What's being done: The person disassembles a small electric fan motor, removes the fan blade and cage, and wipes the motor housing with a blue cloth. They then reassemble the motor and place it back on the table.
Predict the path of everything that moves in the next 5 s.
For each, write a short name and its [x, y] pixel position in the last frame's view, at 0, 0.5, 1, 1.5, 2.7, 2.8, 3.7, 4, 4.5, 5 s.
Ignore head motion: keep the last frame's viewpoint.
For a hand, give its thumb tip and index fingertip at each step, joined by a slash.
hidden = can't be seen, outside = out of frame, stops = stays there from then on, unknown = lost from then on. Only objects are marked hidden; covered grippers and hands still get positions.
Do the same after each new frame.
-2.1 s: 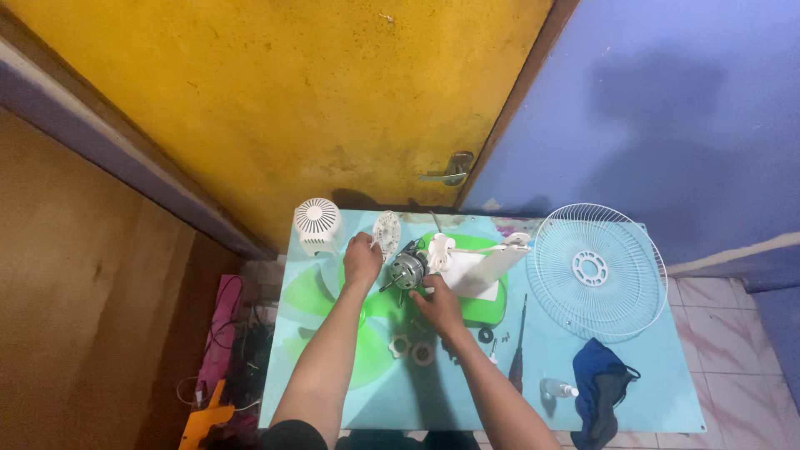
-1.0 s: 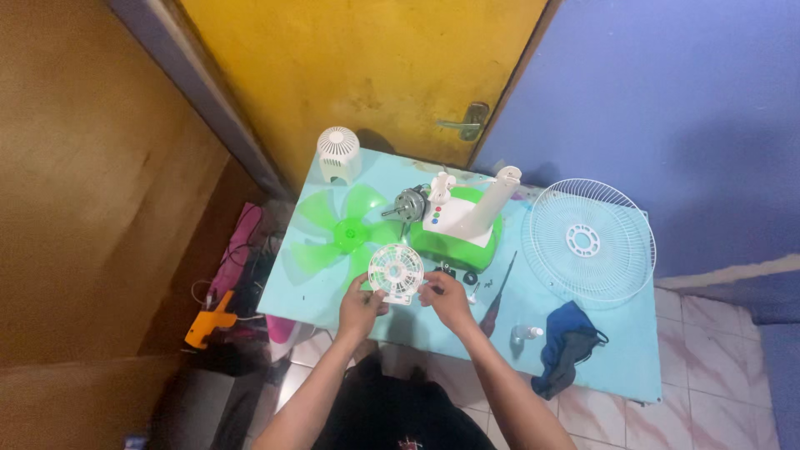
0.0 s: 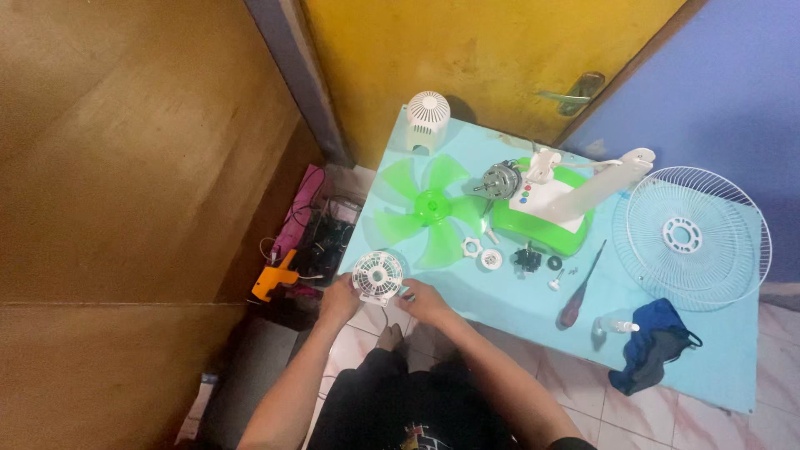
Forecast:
white slotted motor front plate: [378, 276] [381, 269] [378, 259] stops
left hand: [359, 289]/[356, 276] [368, 279]/[359, 262] [448, 281]/[446, 265] [472, 274]/[477, 256] [462, 252]/[465, 245] [463, 251]/[465, 244] [477, 254]/[480, 238] [477, 259]/[476, 238] [469, 262]/[470, 243] [485, 264]/[491, 240]
right hand: [396, 301]/[402, 281] [396, 300]/[412, 268] [481, 281]/[493, 259] [488, 273]/[485, 249] [483, 242]/[482, 235] [481, 242]/[480, 236] [499, 250]/[501, 234] [540, 262]/[542, 252] [504, 271]/[507, 250] [500, 267]/[503, 256]

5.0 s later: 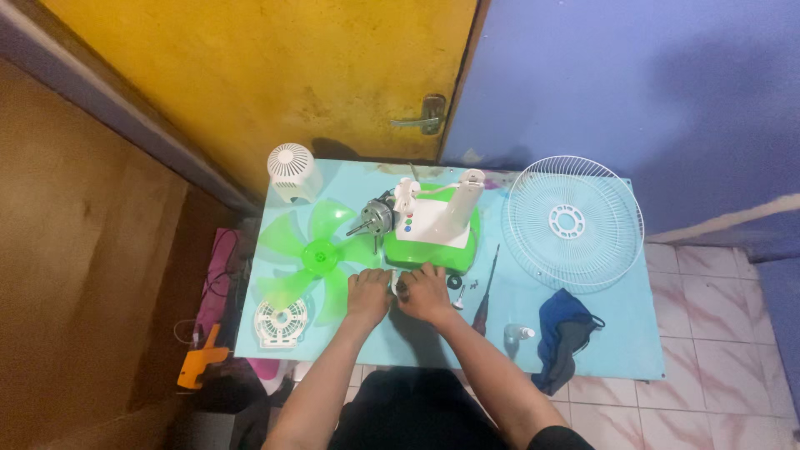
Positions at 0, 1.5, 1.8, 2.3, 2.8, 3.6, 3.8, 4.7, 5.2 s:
round white blade cap: [399, 286] [563, 228] stops
black star-shaped knob: [427, 286] [427, 286] [427, 286] [427, 286] [427, 286] [427, 286] [425, 291] [507, 256] [566, 256]
left hand: [389, 298]/[389, 271] [547, 256]/[551, 242] [547, 258]/[550, 238] [542, 252]/[548, 228] [461, 274]/[462, 246] [392, 299]/[390, 282] [410, 303]/[409, 281] [505, 279]/[522, 252] [555, 278]/[553, 238]
right hand: [403, 297]/[404, 285] [559, 237]/[573, 223] [557, 237]/[571, 221] [564, 230]/[587, 209] [501, 279]/[522, 244] [438, 302]/[431, 276] [441, 299]/[431, 279] [512, 274]/[517, 264] [562, 266]/[573, 254]

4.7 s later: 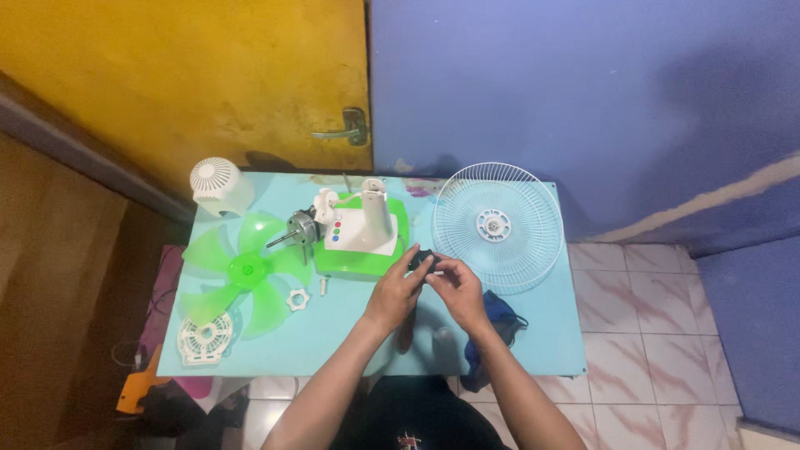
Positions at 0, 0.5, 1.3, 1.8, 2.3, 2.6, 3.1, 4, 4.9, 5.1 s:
black star-shaped knob: [422, 261] [492, 257] stops
white lobed ring nut: [298, 299] [298, 299] [298, 299] [298, 299] [298, 299] [298, 299] [298, 302] [351, 297] [340, 298] [338, 298]
small white plastic pin: [324, 286] [324, 286] [324, 286] [324, 286] [324, 286] [324, 286] [325, 287] [407, 287] [409, 275] [408, 275]
left hand: [418, 285]/[429, 257] [478, 280]/[475, 241] [433, 283]/[432, 251] [389, 303]/[380, 265] [306, 311]/[297, 280] [296, 318]/[287, 295] [302, 318]/[294, 297] [357, 315]/[351, 286] [371, 298]/[377, 293] [374, 297]/[377, 294]
right hand: [431, 279]/[436, 269] [488, 267]/[498, 254] [511, 263]/[519, 244] [418, 317]/[436, 273] [376, 313]/[381, 284] [346, 310]/[345, 292] [325, 305]/[321, 292] [406, 290]/[409, 281] [407, 299]/[406, 294] [408, 301]/[410, 294]

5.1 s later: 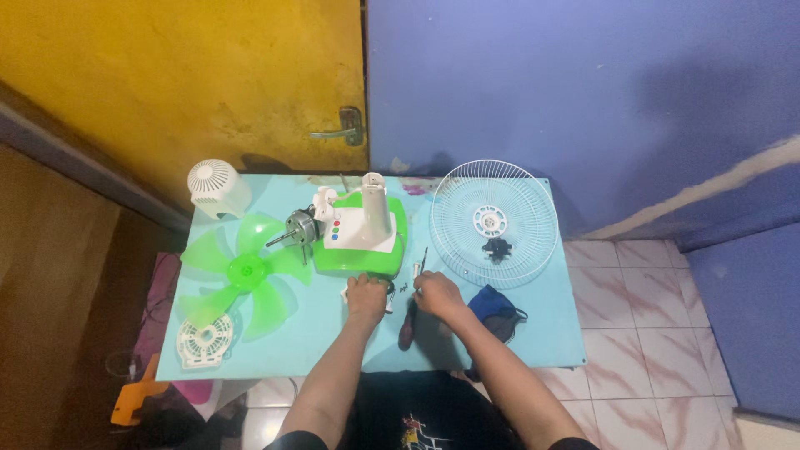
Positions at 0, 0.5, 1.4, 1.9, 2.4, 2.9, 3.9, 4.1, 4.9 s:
left hand: [381, 294]/[384, 291] [382, 289]/[386, 281] [387, 306]/[391, 295] [375, 227]/[369, 207] [372, 199]/[372, 181] [381, 193]/[383, 182] [360, 187]/[358, 179] [311, 203]/[311, 204] [317, 213]/[336, 220]
right hand: [416, 295]/[418, 289] [417, 301]/[418, 292] [407, 309]/[410, 300] [406, 238]/[409, 224] [380, 195]/[380, 179] [385, 194]/[387, 184] [388, 194]/[385, 184] [382, 200]/[381, 179] [368, 256]/[369, 249]

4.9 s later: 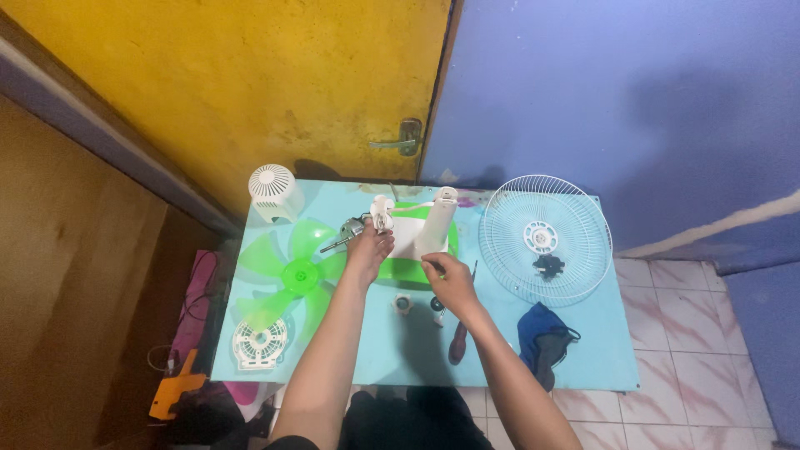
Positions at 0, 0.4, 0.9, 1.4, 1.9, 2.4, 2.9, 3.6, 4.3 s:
metal fan motor: [352, 233] [352, 233] [352, 233] [356, 238] [360, 236] [360, 235] [363, 233] [388, 237] [407, 251]
left hand: [369, 219]/[386, 226] [384, 221]/[389, 223] [386, 240]/[389, 240] [330, 240]/[318, 239] [334, 244]/[345, 250] [335, 239]/[349, 246] [358, 252]/[360, 250] [395, 274]/[390, 270] [374, 283]/[382, 289]
right hand: [425, 265]/[425, 257] [417, 259]/[416, 253] [413, 250]/[412, 244] [405, 253]/[406, 244] [404, 247]/[407, 234] [414, 250]/[416, 239] [432, 258]/[431, 251] [382, 254]/[384, 245] [411, 285]/[410, 252]

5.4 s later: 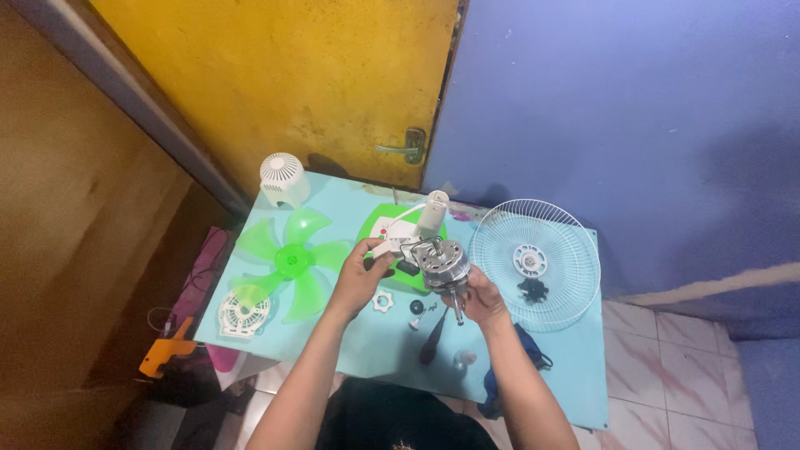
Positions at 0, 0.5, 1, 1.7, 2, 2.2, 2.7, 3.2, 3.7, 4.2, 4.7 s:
metal fan motor: [444, 265] [429, 266] [399, 264] [388, 275] [390, 276] [386, 271] [377, 270] [379, 262] [383, 242] stops
white plastic neck joint: [395, 240] [391, 246] [378, 227] [392, 231] [398, 231] [395, 234] [376, 251] [373, 245] [376, 224] stops
left hand: [390, 255]/[390, 247] [380, 264]/[375, 234] [375, 273]/[379, 262] [383, 269]/[391, 269] [385, 269]/[390, 268] [380, 270]/[384, 270] [374, 288]/[375, 273] [382, 278]/[370, 260] [386, 254]/[377, 242] [382, 247]/[374, 242] [380, 246]/[370, 240]
right hand: [473, 277]/[446, 267] [454, 288]/[432, 254] [386, 290]/[414, 242] [397, 292]/[407, 264] [395, 292]/[407, 267] [392, 291]/[401, 271] [382, 297]/[382, 278] [384, 288]/[384, 273] [388, 267]/[388, 251] [386, 264]/[386, 245] [386, 263]/[389, 242]

